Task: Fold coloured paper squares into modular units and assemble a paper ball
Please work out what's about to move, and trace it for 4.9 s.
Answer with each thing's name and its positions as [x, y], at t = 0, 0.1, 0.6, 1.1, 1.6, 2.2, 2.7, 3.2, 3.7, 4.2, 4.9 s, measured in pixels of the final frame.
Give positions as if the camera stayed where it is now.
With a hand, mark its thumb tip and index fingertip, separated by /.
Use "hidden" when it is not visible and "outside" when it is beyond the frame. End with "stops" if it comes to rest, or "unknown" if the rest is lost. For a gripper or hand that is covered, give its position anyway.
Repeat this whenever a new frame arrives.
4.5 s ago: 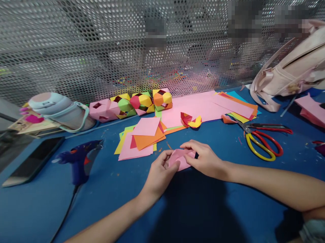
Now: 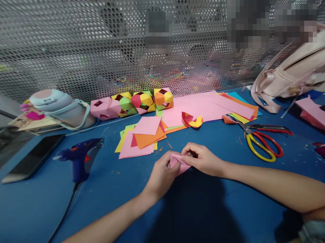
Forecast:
folded pink paper unit: [180, 163] [180, 163] [180, 163] [180, 163] [181, 166] [181, 167] [179, 160] [177, 157] [179, 161] [181, 162] [183, 164]
left hand: [179, 161]/[183, 158] [180, 161]/[184, 158] [180, 160]/[184, 157] [180, 161]/[183, 157] [182, 157]/[182, 163] [178, 154]/[184, 158] [171, 151]/[175, 151] [176, 152]/[175, 153] [177, 152]/[183, 152] [179, 154]/[184, 157] [181, 158]/[182, 163]
right hand: [181, 158]/[183, 159] [180, 158]/[183, 159] [182, 156]/[184, 158] [184, 155]/[184, 159] [184, 156]/[185, 161] [184, 156]/[185, 161] [184, 153]/[185, 156] [182, 157]/[183, 156] [184, 153]/[185, 158] [186, 152]/[186, 156] [186, 154]/[186, 157]

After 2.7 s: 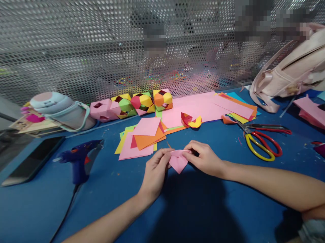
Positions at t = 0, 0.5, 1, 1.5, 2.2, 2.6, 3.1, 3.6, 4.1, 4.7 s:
folded pink paper unit: [179, 161] [177, 158] [179, 162] [181, 162] [182, 165] [183, 166] [181, 165] [180, 166] stops
left hand: [170, 152]/[175, 151] [175, 152]/[174, 153] [176, 153]/[182, 153] [178, 154]/[183, 158] [181, 159]/[182, 163] [181, 157]/[184, 157] [176, 154]/[180, 162] [176, 155]/[179, 159] [176, 156]/[179, 160] [176, 156]/[177, 160]

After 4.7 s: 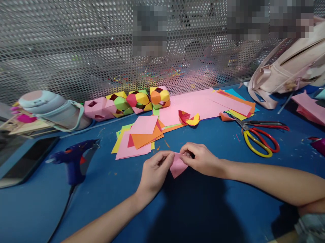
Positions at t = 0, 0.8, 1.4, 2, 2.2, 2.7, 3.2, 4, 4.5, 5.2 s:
folded pink paper unit: [178, 165] [179, 164] [178, 165] [179, 166] [179, 167] [180, 167] [181, 167] [179, 157] [179, 166] [178, 162]
left hand: [173, 155]/[175, 159] [172, 155]/[175, 159] [172, 155]/[175, 158] [174, 156]/[176, 158] [175, 158]/[176, 159] [177, 158]/[176, 161] [180, 158]/[180, 156] [173, 152]/[178, 148] [179, 157]/[181, 157] [177, 158]/[175, 160]
right hand: [181, 156]/[182, 158] [179, 159]/[175, 160] [178, 159]/[179, 154] [180, 155]/[182, 159] [180, 156]/[183, 160] [181, 157]/[183, 162] [181, 157]/[180, 161] [184, 148]/[183, 153] [180, 157]/[180, 161] [180, 158]/[181, 160]

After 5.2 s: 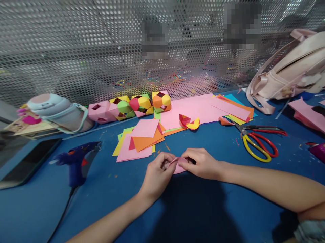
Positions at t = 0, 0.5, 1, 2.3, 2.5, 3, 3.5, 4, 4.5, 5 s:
folded pink paper unit: [178, 165] [178, 163] [180, 157] [209, 136] stops
pink paper square: [127, 151] [127, 151] [127, 151] [127, 151] [127, 151] [127, 151] [127, 151] [127, 151] [127, 139] [127, 139]
bunch of orange, red and pink paper squares: [147, 134] [147, 134] [147, 134] [146, 130] [145, 130] [147, 132] [149, 134] [149, 135] [155, 127] [155, 127]
left hand: [177, 161]/[175, 164] [175, 159]/[176, 160] [173, 160]/[179, 155] [182, 168]/[192, 166] [183, 169]/[192, 169] [144, 139]/[150, 140] [162, 146]/[161, 150] [178, 163]/[177, 159] [190, 191]/[198, 187] [189, 189]/[200, 185]
right hand: [180, 161]/[181, 164] [182, 157]/[183, 160] [186, 143]/[186, 150] [148, 144]/[152, 145] [147, 137]/[149, 139] [153, 132]/[153, 136] [153, 138]/[155, 142] [143, 142]/[144, 143] [129, 147]/[134, 149] [125, 140]/[129, 139]

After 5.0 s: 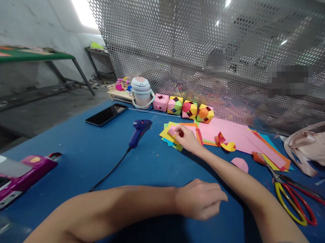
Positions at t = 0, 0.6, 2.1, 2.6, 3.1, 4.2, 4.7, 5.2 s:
pink paper square: [174, 132] [177, 131] [178, 132] [176, 135] [176, 133] [198, 138] [217, 182] [216, 190]
left hand: [218, 202]/[228, 205] [217, 201]/[227, 203] [173, 128]/[171, 129] [172, 132]/[172, 132] [171, 130]/[172, 130] [185, 136]/[181, 140] [211, 168]/[210, 168] [212, 168]/[212, 173]
right hand: [173, 133]/[173, 132] [175, 131]/[175, 128] [173, 134]/[175, 138] [178, 132]/[178, 136] [170, 137]/[174, 132] [211, 127]/[205, 135] [218, 168]/[216, 165] [216, 169]/[215, 172]

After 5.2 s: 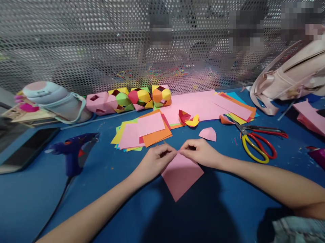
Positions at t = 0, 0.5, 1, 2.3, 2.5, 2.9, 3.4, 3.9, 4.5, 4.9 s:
pink paper square: [181, 174] [182, 169] [178, 170] [178, 170] [178, 170] [178, 170] [178, 170] [178, 170] [184, 168] [178, 153]
left hand: [176, 153]/[178, 158] [170, 157]/[171, 162] [166, 158]/[167, 163] [163, 158]/[166, 162] [163, 158]/[166, 162] [163, 158]/[166, 162] [163, 158]/[166, 162] [162, 157]/[165, 161] [173, 157]/[171, 162] [168, 146]/[161, 156]
right hand: [180, 151]/[181, 155] [185, 157]/[184, 162] [184, 173]/[187, 179] [183, 182]/[187, 186] [183, 181]/[187, 186] [183, 182]/[187, 186] [190, 185]/[188, 188] [189, 179]/[183, 177] [187, 153]/[195, 157] [187, 143]/[194, 152]

